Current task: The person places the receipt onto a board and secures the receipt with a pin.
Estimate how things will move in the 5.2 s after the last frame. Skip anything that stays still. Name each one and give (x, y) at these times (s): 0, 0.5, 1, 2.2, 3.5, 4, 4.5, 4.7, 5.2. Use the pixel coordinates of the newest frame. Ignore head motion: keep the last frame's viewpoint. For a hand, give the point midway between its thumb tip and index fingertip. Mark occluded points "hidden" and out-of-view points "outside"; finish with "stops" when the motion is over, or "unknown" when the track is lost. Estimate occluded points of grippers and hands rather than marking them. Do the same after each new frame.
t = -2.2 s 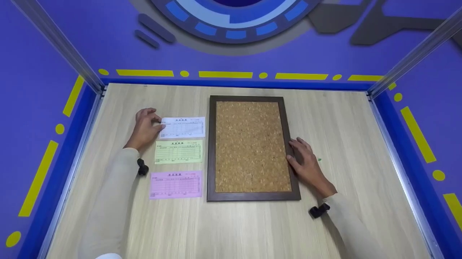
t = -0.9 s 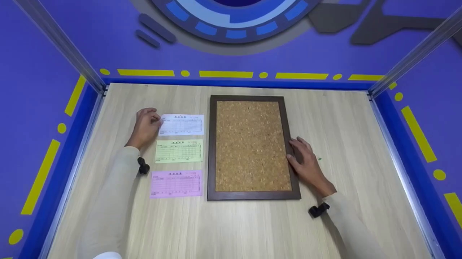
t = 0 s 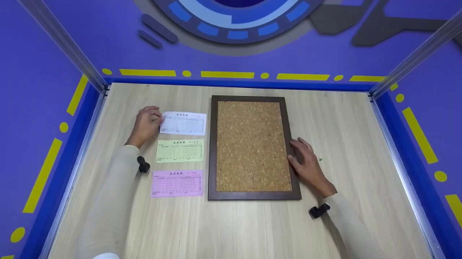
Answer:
white paper receipt: (183, 123) (184, 122) (185, 122) (186, 119) (180, 112) (178, 112) (176, 110) (175, 108) (168, 107)
left hand: (165, 122) (165, 120) (166, 120) (168, 117) (168, 112) (167, 112) (165, 111) stops

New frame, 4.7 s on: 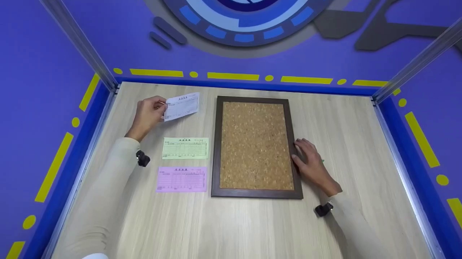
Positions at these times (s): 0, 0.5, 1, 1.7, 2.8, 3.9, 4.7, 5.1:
white paper receipt: (182, 106) (176, 105) (181, 104) (187, 107) (195, 109) (205, 111) (214, 112) (217, 112)
left hand: (171, 107) (171, 106) (174, 105) (180, 109) (188, 111) (198, 112) (206, 113) (210, 114)
right hand: (295, 151) (296, 150) (295, 149) (291, 148) (277, 139) (267, 135) (258, 132) (254, 132)

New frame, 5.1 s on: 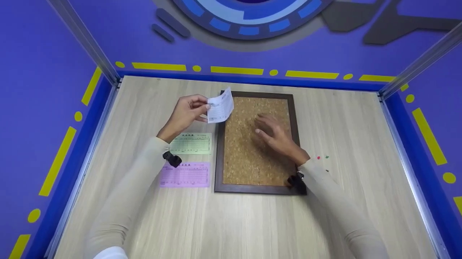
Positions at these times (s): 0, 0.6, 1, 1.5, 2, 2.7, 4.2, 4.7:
white paper receipt: (221, 107) (230, 111) (236, 116) (241, 119) (242, 118) (246, 114) (259, 114) (259, 113)
left hand: (213, 109) (222, 113) (229, 117) (233, 120) (228, 118) (226, 114) (239, 110) (239, 110)
right hand: (258, 127) (255, 122) (255, 121) (254, 122) (261, 124) (270, 125) (283, 127) (283, 127)

